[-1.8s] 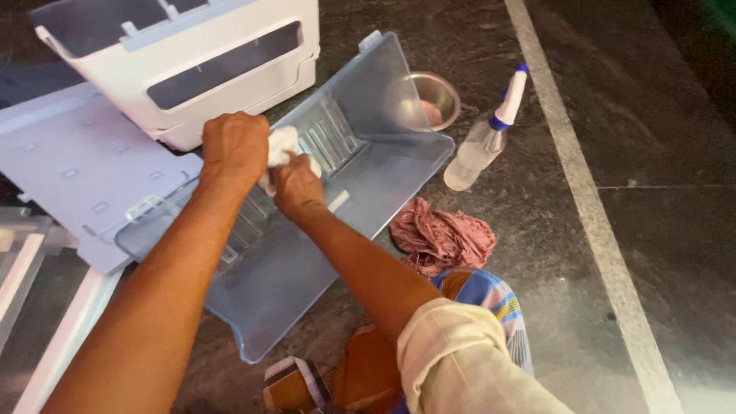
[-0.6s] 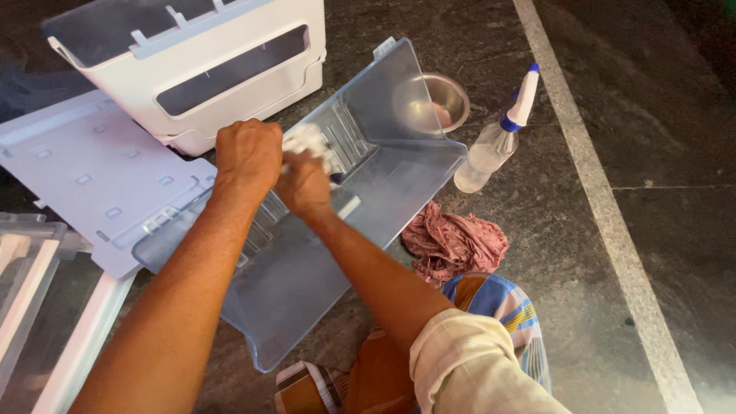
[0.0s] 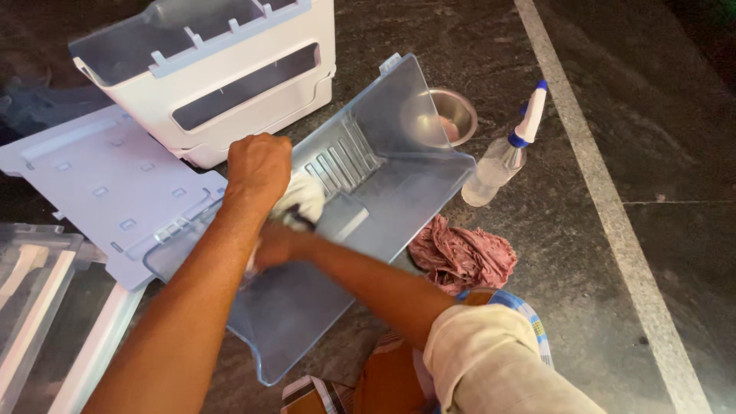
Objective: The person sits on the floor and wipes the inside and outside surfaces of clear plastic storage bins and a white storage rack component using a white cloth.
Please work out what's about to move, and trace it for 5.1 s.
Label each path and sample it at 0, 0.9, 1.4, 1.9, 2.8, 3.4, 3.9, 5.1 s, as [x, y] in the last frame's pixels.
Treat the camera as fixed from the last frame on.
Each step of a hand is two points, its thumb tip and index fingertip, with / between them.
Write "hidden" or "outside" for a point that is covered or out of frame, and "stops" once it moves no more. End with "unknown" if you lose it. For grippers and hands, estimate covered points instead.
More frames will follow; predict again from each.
clear blue plastic bin: [331, 224] [333, 225] [334, 225] [329, 221] [315, 224] [312, 224] [313, 217] [317, 207]
white cloth: [297, 201] [214, 239] [342, 167] [347, 180] [345, 162] [337, 176] [347, 164] [355, 173]
left hand: [276, 155]/[278, 156] [300, 156]/[282, 160] [278, 155]/[279, 157] [285, 149]/[281, 155] [290, 156]/[273, 160] [293, 156]/[275, 159] [283, 148]/[282, 152] [290, 153]/[280, 144]
right hand: [266, 249]/[259, 215] [252, 253]/[249, 231] [336, 184]/[342, 177] [339, 191]/[354, 176] [347, 168]/[365, 151] [338, 191]/[345, 178] [357, 198]/[363, 180] [369, 193]/[370, 181]

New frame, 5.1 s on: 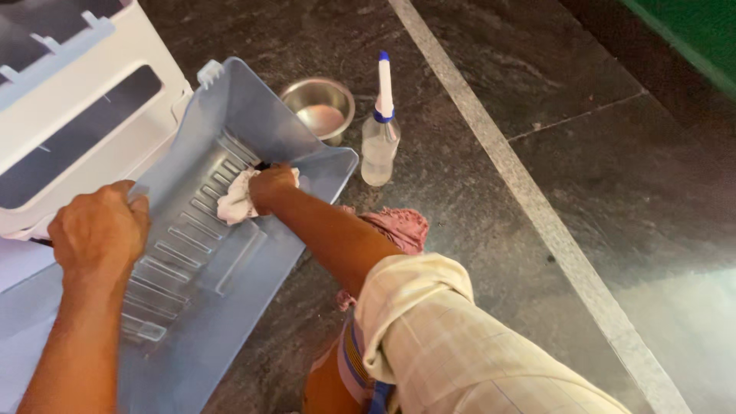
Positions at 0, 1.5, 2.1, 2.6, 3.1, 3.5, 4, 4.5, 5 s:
clear blue plastic bin: [201, 247] [191, 253] [192, 261] [205, 255] [223, 269] [200, 228] [129, 200] [95, 217] [102, 220]
white cloth: [241, 195] [175, 285] [165, 291] [161, 295] [166, 297] [163, 244] [144, 289] [175, 291] [209, 283]
left hand: [143, 199]/[130, 191] [145, 198]/[139, 190] [134, 204]/[137, 170] [154, 196]/[151, 181] [162, 208]/[166, 208] [72, 216]/[55, 191] outside [29, 282]/[16, 271] [82, 287]/[80, 282]
right hand: [265, 211]/[265, 197] [209, 272]/[187, 278] [221, 197]/[214, 186] [203, 267]/[207, 231] [204, 300]/[200, 276] [208, 209]/[197, 203] [185, 256]/[174, 235] [196, 259]/[198, 237] [189, 309]/[187, 287]

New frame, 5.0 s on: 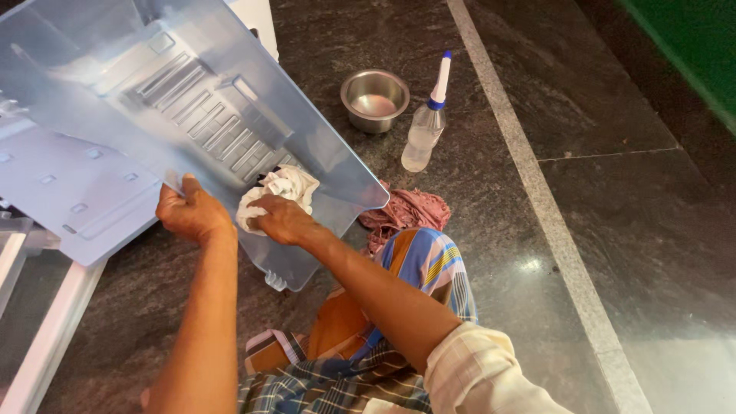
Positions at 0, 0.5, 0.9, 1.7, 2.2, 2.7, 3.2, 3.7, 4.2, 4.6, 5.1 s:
clear blue plastic bin: [213, 132] [232, 126] [229, 128] [226, 121] [208, 147] [208, 215] [204, 216] [206, 214] [215, 211] [203, 209] [211, 209]
white cloth: [279, 193] [279, 191] [279, 191] [279, 191] [279, 191] [279, 191] [279, 191] [279, 171] [253, 171] [161, 229] [226, 194]
left hand: [188, 178]/[187, 174] [200, 169]/[187, 155] [205, 172]/[191, 158] [198, 176]/[69, 163] [69, 230]/[0, 179] [56, 274]/[26, 264] [176, 166]/[155, 162] [177, 162]/[166, 149] [173, 162]/[165, 148] [163, 161]/[166, 156] [169, 166]/[170, 160]
right hand: [251, 222]/[250, 209] [255, 280]/[243, 216] [262, 273]/[242, 217] [308, 239]/[284, 213] [313, 239]/[285, 219] [317, 227]/[299, 224] [318, 225]/[296, 213] [249, 220]/[250, 187] [227, 199]/[243, 159] [207, 233]/[194, 223] [196, 222]/[196, 211]

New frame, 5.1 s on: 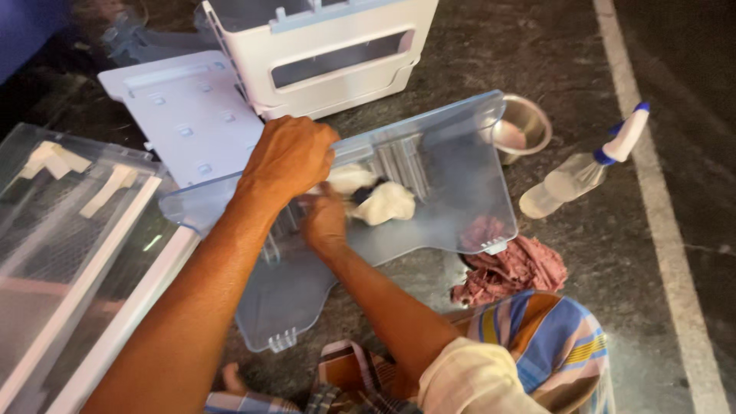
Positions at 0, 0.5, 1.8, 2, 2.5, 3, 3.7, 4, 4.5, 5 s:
clear blue plastic bin: [351, 207] [353, 204] [358, 210] [354, 211] [359, 212] [354, 210] [375, 203] [372, 201] [377, 199] [370, 203]
white cloth: [370, 195] [351, 187] [393, 163] [356, 193] [382, 189] [405, 174] [422, 166] [343, 212] [401, 165] [417, 176]
left hand: [327, 154]/[327, 147] [326, 149]/[327, 143] [327, 157]/[331, 153] [330, 155]/[332, 156] [336, 156]/[339, 156] [330, 157]/[335, 152] [347, 152]/[346, 137] stops
right hand: [308, 205]/[310, 193] [348, 204]/[344, 194] [336, 207]/[358, 180] [331, 221]/[334, 196] [342, 220]/[349, 212] [373, 206]/[384, 186] [344, 221]/[369, 178] [325, 237]/[336, 196] [361, 212]/[362, 186] [403, 191]/[406, 172]

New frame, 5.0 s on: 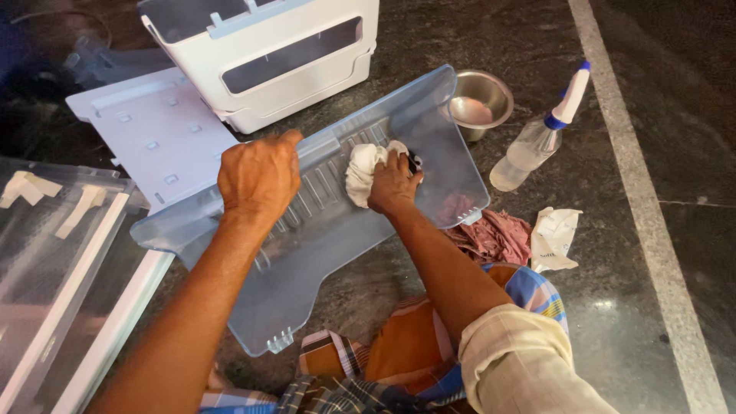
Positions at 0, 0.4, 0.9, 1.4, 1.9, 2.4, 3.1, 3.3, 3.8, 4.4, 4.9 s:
white cloth: [375, 169] [283, 242] [348, 162] [263, 265] [334, 192] [369, 144] [375, 144] [343, 161] [291, 219] [380, 168] [349, 176]
right hand: [371, 186]/[373, 167] [295, 247]/[290, 243] [332, 186]/[352, 163] [258, 253]/[260, 240] [326, 211]/[323, 210] [356, 168]/[365, 152] [348, 177]/[355, 163] [322, 196]/[331, 183] [302, 218]/[299, 208] [375, 187]/[384, 162] [320, 204]/[324, 175]

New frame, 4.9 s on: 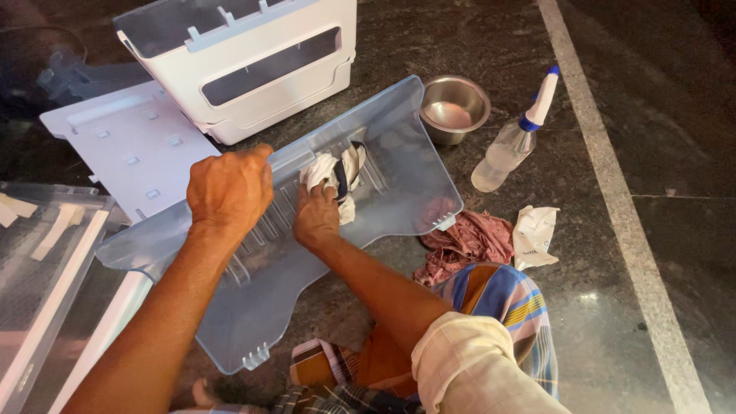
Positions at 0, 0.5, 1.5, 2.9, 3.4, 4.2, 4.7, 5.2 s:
clear blue plastic bin: [293, 219] [295, 213] [303, 220] [294, 228] [302, 221] [308, 226] [307, 228] [309, 234]
white cloth: [331, 181] [269, 230] [305, 177] [309, 175] [228, 242] [387, 129] [398, 133] [389, 144]
left hand: [266, 165]/[266, 154] [264, 161]/[260, 155] [293, 161]/[288, 151] [282, 153]/[280, 153] [291, 154]/[290, 149] [296, 160]/[292, 159] [306, 174]/[301, 156] [303, 175]/[298, 161]
right hand: [303, 210]/[307, 181] [242, 276]/[228, 267] [279, 185]/[281, 183] [297, 170]/[283, 174] [244, 188]/[228, 192] [390, 123]/[379, 113] [394, 135]/[385, 120] [378, 150]/[371, 138]

